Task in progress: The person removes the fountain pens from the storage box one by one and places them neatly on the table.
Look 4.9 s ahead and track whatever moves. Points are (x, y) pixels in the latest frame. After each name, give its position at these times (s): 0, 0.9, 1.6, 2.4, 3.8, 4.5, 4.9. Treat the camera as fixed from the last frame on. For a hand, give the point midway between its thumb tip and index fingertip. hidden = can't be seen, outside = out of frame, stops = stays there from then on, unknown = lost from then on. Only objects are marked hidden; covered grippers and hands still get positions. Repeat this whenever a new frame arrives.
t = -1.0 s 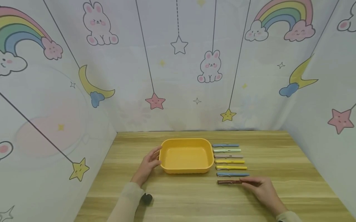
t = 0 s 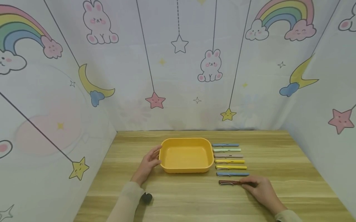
dark red fountain pen: (235, 183) (235, 182) (249, 182) stops
right hand: (236, 183) (235, 181) (231, 171) (205, 155) (185, 160) (188, 164) (188, 163)

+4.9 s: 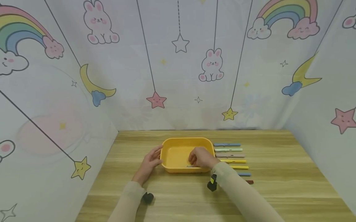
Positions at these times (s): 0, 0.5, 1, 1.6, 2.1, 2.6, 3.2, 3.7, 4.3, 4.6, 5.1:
light blue fountain pen: (191, 166) (190, 164) (190, 158) (189, 152) (190, 153) (192, 150) (197, 151) (201, 152) (207, 156) (210, 159) (218, 166)
right hand: (189, 163) (189, 162) (187, 157) (187, 152) (189, 152) (192, 150) (197, 150) (203, 152) (209, 155) (212, 158) (220, 166)

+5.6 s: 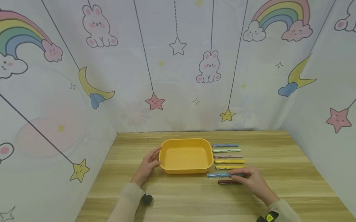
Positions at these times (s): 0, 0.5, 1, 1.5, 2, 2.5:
light blue fountain pen: (225, 175) (233, 183) (236, 189) stops
right hand: (226, 173) (234, 181) (237, 187) stops

